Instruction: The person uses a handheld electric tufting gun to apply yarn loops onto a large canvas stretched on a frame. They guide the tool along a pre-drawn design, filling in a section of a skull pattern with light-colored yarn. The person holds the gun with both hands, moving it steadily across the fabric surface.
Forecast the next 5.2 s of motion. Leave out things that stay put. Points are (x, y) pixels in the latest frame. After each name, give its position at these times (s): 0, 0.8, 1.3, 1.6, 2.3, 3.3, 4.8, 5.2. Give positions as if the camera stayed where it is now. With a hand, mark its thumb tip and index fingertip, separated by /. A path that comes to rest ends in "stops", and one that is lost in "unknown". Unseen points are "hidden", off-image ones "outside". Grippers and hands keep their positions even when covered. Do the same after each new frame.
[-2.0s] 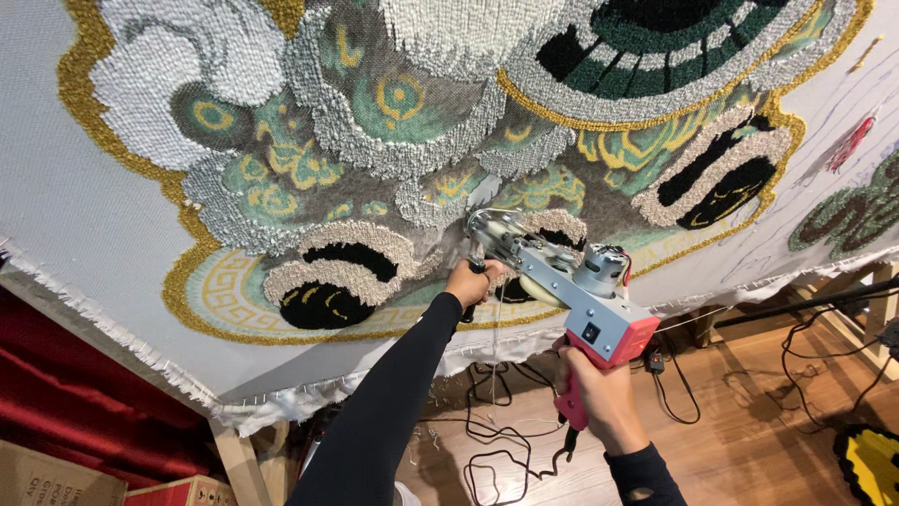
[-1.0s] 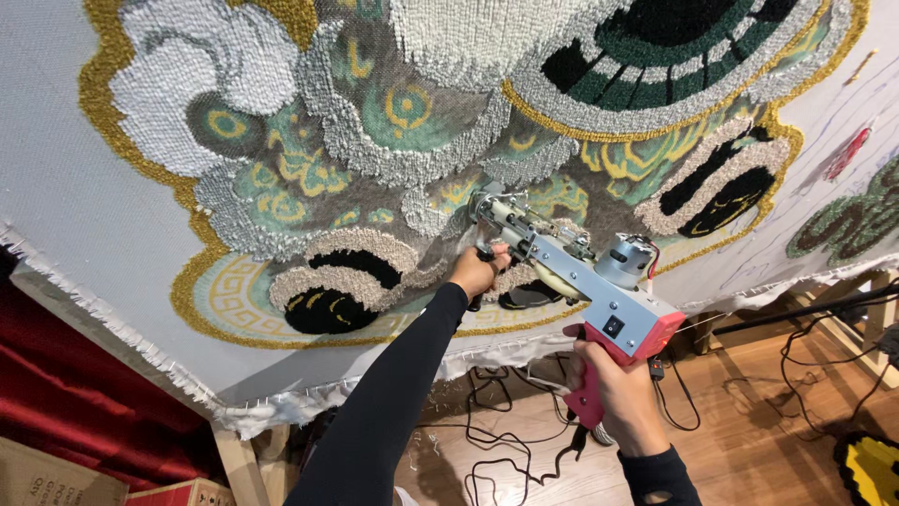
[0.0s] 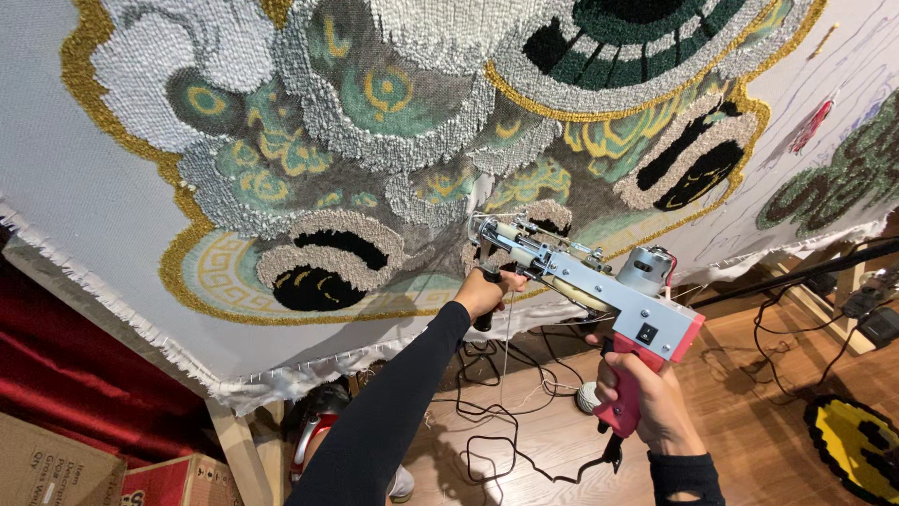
pink and silver tufting gun: (604, 290) (583, 277) (545, 276) (544, 270) (548, 262) (633, 275) (611, 295) (603, 288)
left hand: (522, 278)/(522, 284) (508, 272)/(504, 271) (476, 250)/(472, 261) (474, 244)/(474, 249) (476, 226)/(479, 226) (542, 260)/(534, 250) (518, 299)/(508, 304) (513, 298)/(507, 301)
right hand: (612, 356)/(592, 339) (585, 334)/(569, 324) (535, 324)/(534, 321) (536, 319)/(534, 316) (538, 313)/(535, 309) (637, 348)/(614, 332) (623, 359)/(601, 343) (613, 349)/(593, 338)

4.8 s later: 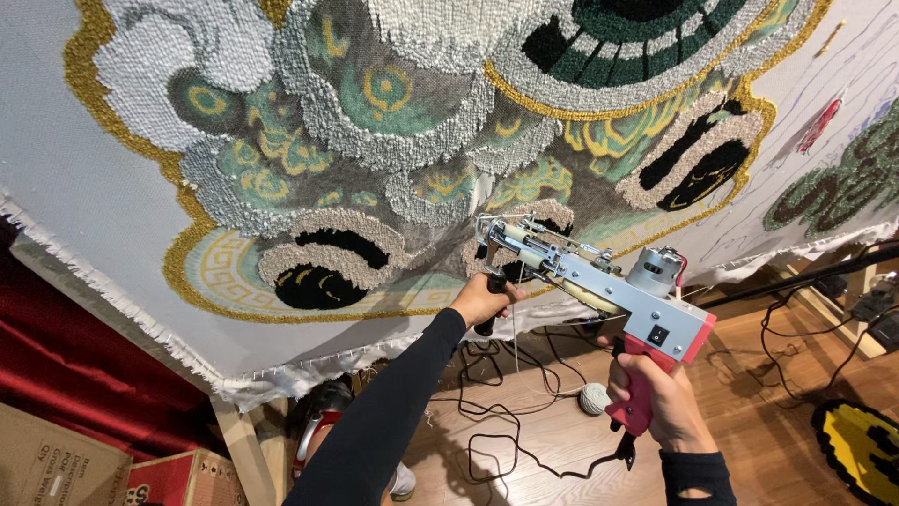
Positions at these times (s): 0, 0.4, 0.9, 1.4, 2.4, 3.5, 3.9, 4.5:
pink and silver tufting gun: (615, 292) (607, 285) (593, 276) (560, 268) (563, 260) (609, 256) (636, 276) (608, 283)
left hand: (522, 295)/(512, 300) (517, 294)/(510, 297) (515, 270)/(514, 277) (501, 250)/(498, 263) (488, 235)/(491, 239) (524, 244)/(528, 247) (541, 258)/(540, 264) (521, 278)/(524, 284)
right hand: (625, 356)/(604, 340) (615, 347)/(595, 335) (597, 334)/(581, 324) (554, 319)/(551, 307) (553, 307)/(551, 308) (611, 323)/(603, 315) (639, 343)/(617, 327) (615, 345)/(592, 331)

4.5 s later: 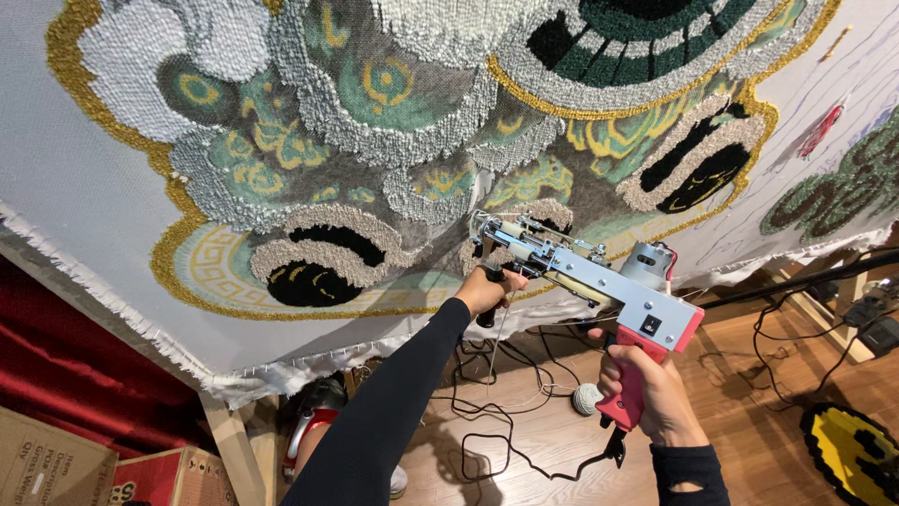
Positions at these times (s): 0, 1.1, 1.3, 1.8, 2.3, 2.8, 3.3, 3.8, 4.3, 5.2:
pink and silver tufting gun: (610, 285) (550, 275) (550, 271) (552, 265) (559, 254) (574, 256) (637, 274) (659, 296) (620, 312) (608, 297)
left hand: (520, 278)/(522, 284) (481, 246)/(484, 249) (481, 240)/(483, 245) (484, 236)/(487, 236) (488, 227)/(489, 227) (495, 226)/(497, 224) (535, 244)/(516, 236) (551, 261)/(552, 270) (525, 299)/(524, 303) (518, 286)/(522, 287)
right hand: (616, 349)/(593, 335) (535, 322)/(532, 321) (536, 319)/(534, 317) (541, 313)/(540, 312) (548, 309)/(547, 312) (562, 317)/(555, 305) (642, 353)/(643, 348) (659, 376)/(646, 360) (625, 385)/(604, 365) (613, 365)/(592, 349)

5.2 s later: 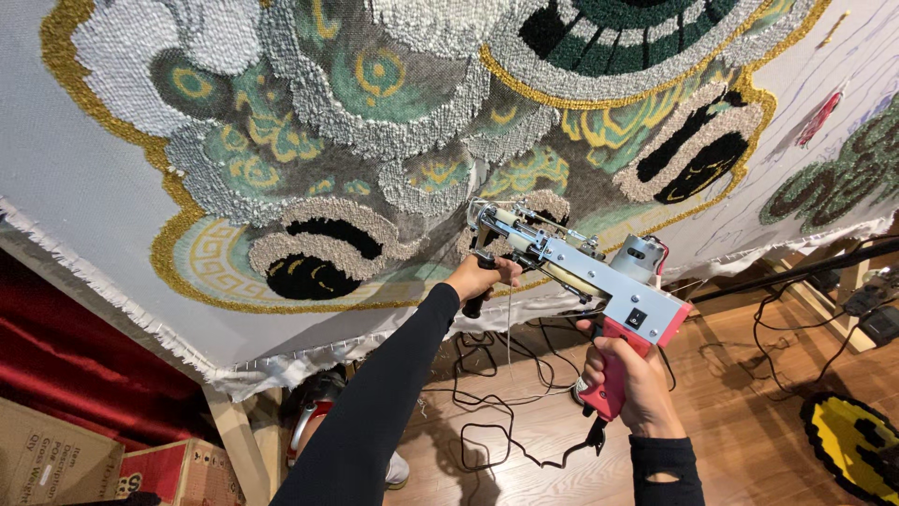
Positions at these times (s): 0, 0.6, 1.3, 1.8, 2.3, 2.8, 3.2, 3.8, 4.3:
pink and silver tufting gun: (598, 277) (605, 282) (597, 274) (597, 275) (599, 273) (580, 261) (551, 263) (548, 258) (552, 249)
left hand: (513, 270)/(517, 271) (519, 273)/(520, 277) (518, 267)/(514, 270) (519, 268)/(513, 275) (520, 269)/(515, 271) (507, 256)/(501, 260) (479, 250)/(462, 265) (464, 230)/(450, 242) (462, 222)/(447, 234)
right hand: (602, 340)/(583, 326) (610, 345)/(589, 330) (599, 336)/(582, 323) (602, 337)/(582, 323) (605, 334)/(585, 321) (581, 320)/(566, 309) (546, 314)/(542, 303) (538, 306)/(537, 305) (540, 301)/(539, 299)

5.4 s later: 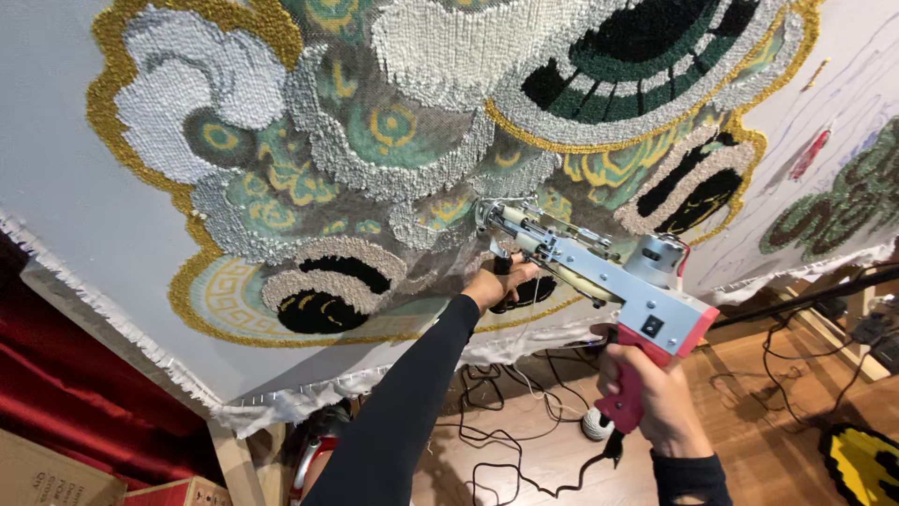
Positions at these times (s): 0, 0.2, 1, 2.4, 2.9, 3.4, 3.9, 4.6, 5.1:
pink and silver tufting gun: (614, 280) (637, 290) (632, 311) (602, 296) (561, 291) (563, 280) (563, 274) (584, 269) (654, 287)
left hand: (533, 269)/(529, 258) (547, 274)/(544, 270) (538, 298)/(544, 301) (520, 295)/(520, 296) (488, 266)/(482, 283) (487, 255)/(481, 270) (486, 247)/(480, 257) (503, 247)/(499, 246) (551, 274)/(559, 278)
right hand: (614, 349)/(600, 335) (637, 359)/(620, 342) (640, 376)/(618, 359) (607, 355)/(589, 343) (551, 337)/(549, 334) (551, 329)/(547, 326) (551, 325)/(549, 324) (569, 329)/(562, 317) (664, 359)/(640, 344)

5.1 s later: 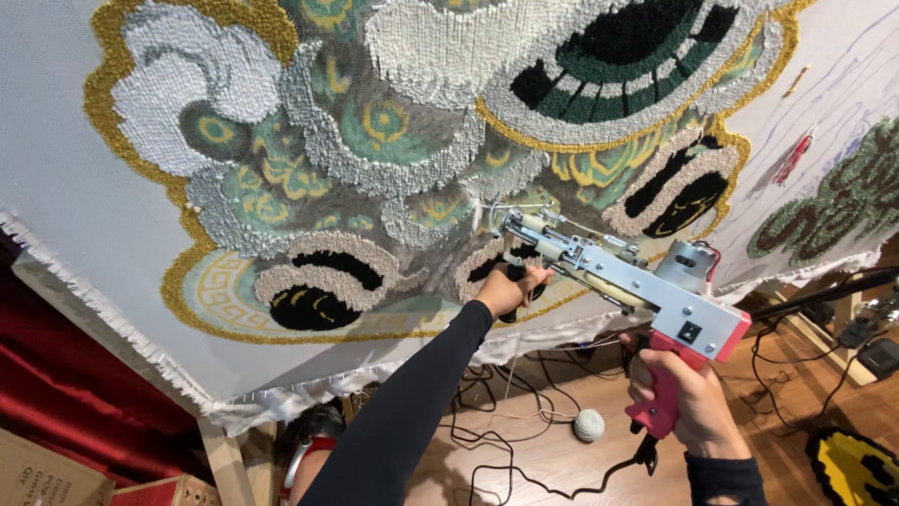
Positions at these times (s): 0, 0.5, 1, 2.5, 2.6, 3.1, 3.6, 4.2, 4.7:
pink and silver tufting gun: (641, 285) (623, 308) (612, 292) (568, 271) (568, 271) (571, 264) (576, 257) (619, 267) (659, 284)
left hand: (540, 273)/(548, 278) (532, 300)/(539, 303) (521, 297)/(526, 301) (497, 250)/(498, 254) (497, 250)/(497, 250) (495, 240)/(496, 241) (495, 234)/(496, 237) (526, 254)/(529, 256) (555, 267)/(555, 270)
right hand: (650, 356)/(627, 342) (635, 370)/(614, 357) (623, 351)/(604, 344) (567, 317)/(563, 313) (568, 317)/(562, 309) (568, 310)/(566, 307) (573, 306)/(572, 305) (626, 333)/(607, 321) (666, 349)/(649, 336)

